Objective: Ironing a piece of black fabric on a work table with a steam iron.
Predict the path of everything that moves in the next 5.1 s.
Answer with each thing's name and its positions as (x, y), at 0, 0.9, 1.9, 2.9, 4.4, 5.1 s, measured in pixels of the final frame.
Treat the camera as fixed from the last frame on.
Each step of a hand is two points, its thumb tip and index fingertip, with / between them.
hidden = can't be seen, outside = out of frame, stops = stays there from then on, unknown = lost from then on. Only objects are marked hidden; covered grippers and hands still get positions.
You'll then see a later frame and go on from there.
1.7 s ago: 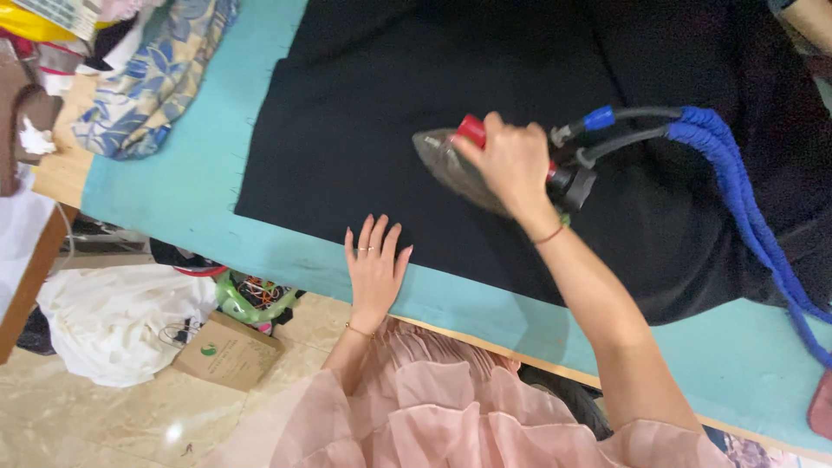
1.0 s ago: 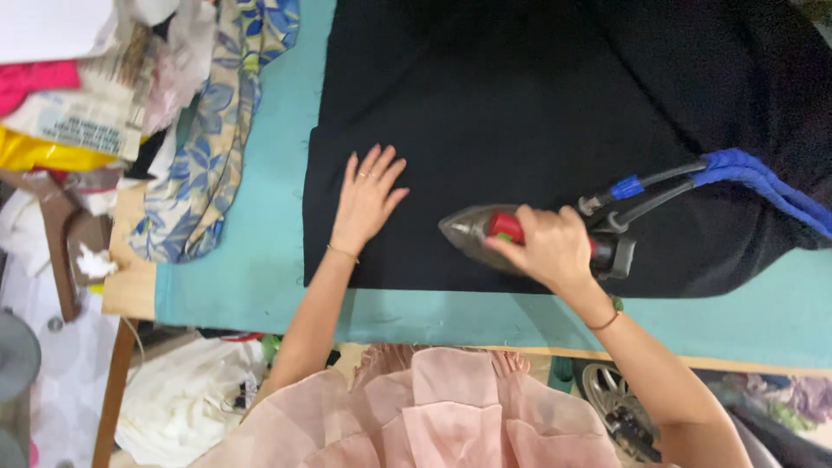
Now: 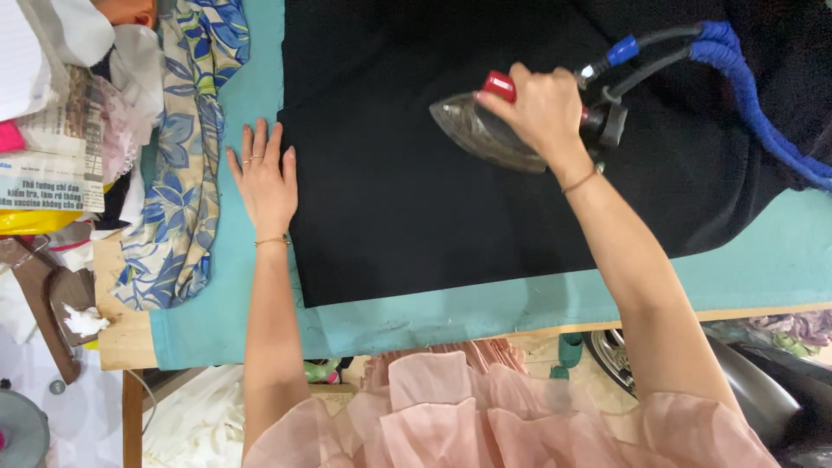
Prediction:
steam iron with red handle: (525, 125) (542, 162) (573, 177) (505, 191) (474, 190) (442, 186)
left hand: (291, 149)/(278, 126) (293, 147)/(287, 127) (500, 279)/(490, 255) (408, 276)/(393, 261) (397, 292)/(392, 281) (397, 295)/(393, 288)
right hand: (473, 97)/(520, 91) (490, 152)/(535, 143) (518, 185)/(558, 166) (449, 182)/(487, 170) (424, 182)/(464, 167) (388, 166)/(432, 166)

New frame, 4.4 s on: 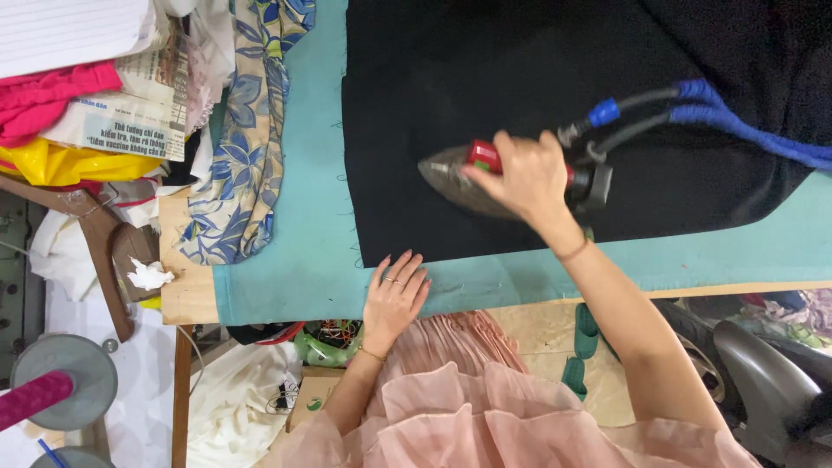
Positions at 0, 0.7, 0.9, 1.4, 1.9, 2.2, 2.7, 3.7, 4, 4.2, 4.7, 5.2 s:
steam iron with red handle: (512, 178) (480, 173) (481, 171) (479, 158) (481, 157) (466, 213) (425, 174) (443, 209) (418, 195) (412, 188) (414, 185) (434, 226)
right hand: (461, 168)/(503, 154) (426, 151)/(471, 153) (426, 150)/(471, 153) (424, 138)/(470, 138) (427, 142)/(471, 136) (408, 210)/(453, 197) (364, 158)/(412, 157) (387, 215)/(428, 195) (359, 194)/(402, 178) (353, 188)/(397, 173) (356, 187)/(401, 171) (383, 239)/(420, 214)

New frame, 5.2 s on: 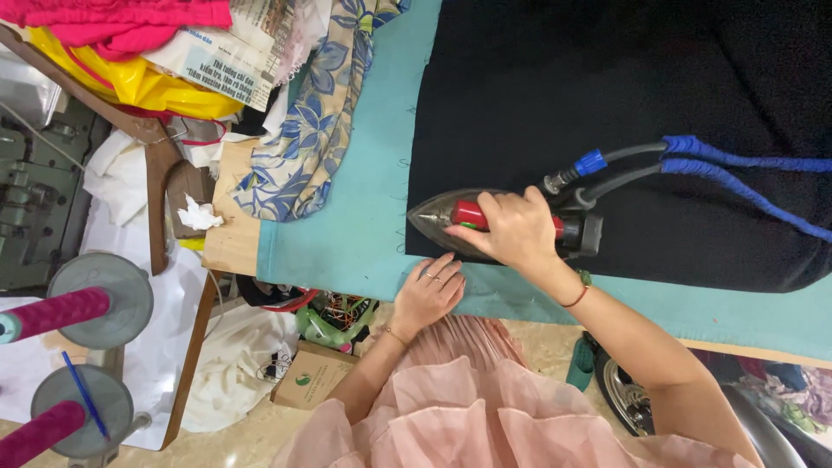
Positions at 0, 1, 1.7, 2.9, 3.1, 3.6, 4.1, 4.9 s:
steam iron with red handle: (502, 226) (490, 193) (488, 151) (495, 138) (498, 137) (498, 155) (498, 199) (501, 201)
right hand: (447, 227)/(490, 212) (432, 187)/(479, 173) (433, 131)/(479, 133) (439, 107)/(486, 114) (440, 105)/(487, 113) (440, 138)/(488, 137) (439, 196)/(487, 186) (442, 194)/(489, 187)

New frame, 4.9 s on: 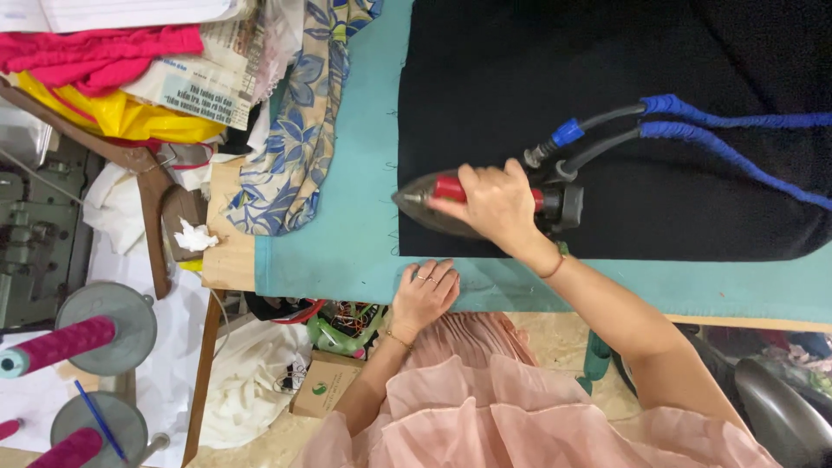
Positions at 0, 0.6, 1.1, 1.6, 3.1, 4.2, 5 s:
steam iron with red handle: (486, 204) (513, 178) (578, 200) (583, 167) (504, 180) (646, 203) (700, 266)
left hand: (455, 278)/(452, 272) (453, 279)/(453, 263) (454, 281)/(454, 268) (453, 281)/(452, 268) (448, 280)/(446, 270) (567, 316)/(565, 280) (564, 300)/(546, 274)
right hand: (428, 202)/(473, 191) (461, 164)/(505, 158) (530, 184)/(577, 182) (534, 140)/(581, 143) (447, 169)/(496, 160) (596, 194)/(648, 185) (679, 266)/(691, 255)

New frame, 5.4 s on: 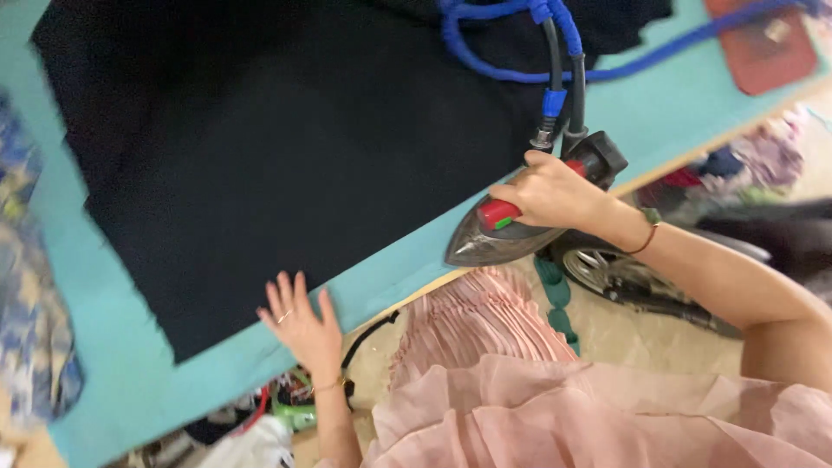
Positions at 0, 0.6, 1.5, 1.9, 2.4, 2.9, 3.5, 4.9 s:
steam iron with red handle: (533, 208) (762, 144) (770, 104) (785, 86) (776, 89) stops
black fabric piece: (312, 117) (312, 117) (312, 117) (312, 117) (312, 117) (312, 117) (382, 95) (422, 131)
left hand: (324, 289)/(299, 275) (419, 256)/(399, 241) (385, 275)/(361, 268) (391, 275)/(366, 265) (434, 288)/(409, 275) (379, 298)/(357, 293) (107, 239)/(82, 241) (248, 384)/(252, 369)
right hand: (516, 211)/(510, 198) (772, 138)/(777, 117) (808, 52)/outside outside (817, 124)/outside (544, 131)/(541, 92) (489, 8)/outside (676, 29)/(669, 26)

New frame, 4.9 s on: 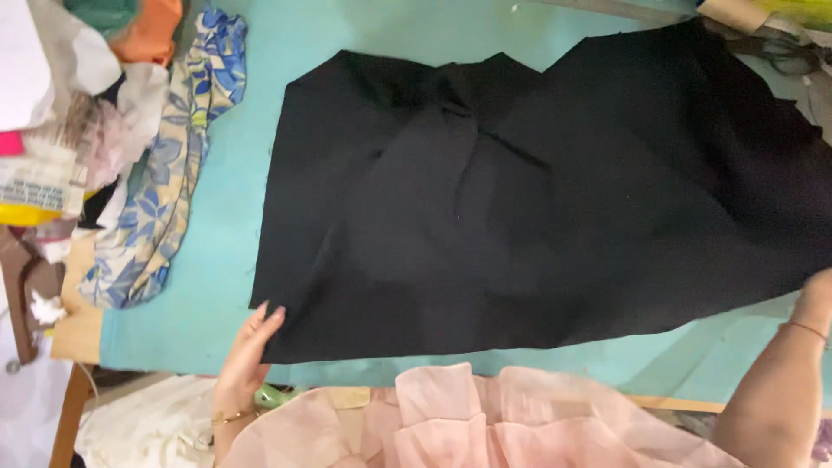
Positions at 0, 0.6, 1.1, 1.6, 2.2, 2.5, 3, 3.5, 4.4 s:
black fabric piece: (533, 202) (517, 199) (507, 192) (548, 211) (561, 234) (564, 227) (556, 222) (560, 233) (605, 248)
left hand: (276, 306)/(285, 295) (396, 354)/(384, 358) (335, 254)/(338, 237) (396, 121)/(395, 91) (398, 68)/(402, 70) (476, 171)/(483, 162) (437, 163)/(449, 156) (495, 170)/(499, 166) (506, 227)/(518, 240)
right hand: (828, 260)/(821, 254) (458, 161)/(456, 124) (405, 170)/(409, 129) (626, 193)/(638, 174) (514, 190)/(522, 179) (461, 202)/(467, 190) (492, 232)/(501, 222) (616, 255)/(634, 251) (533, 243)/(536, 233)

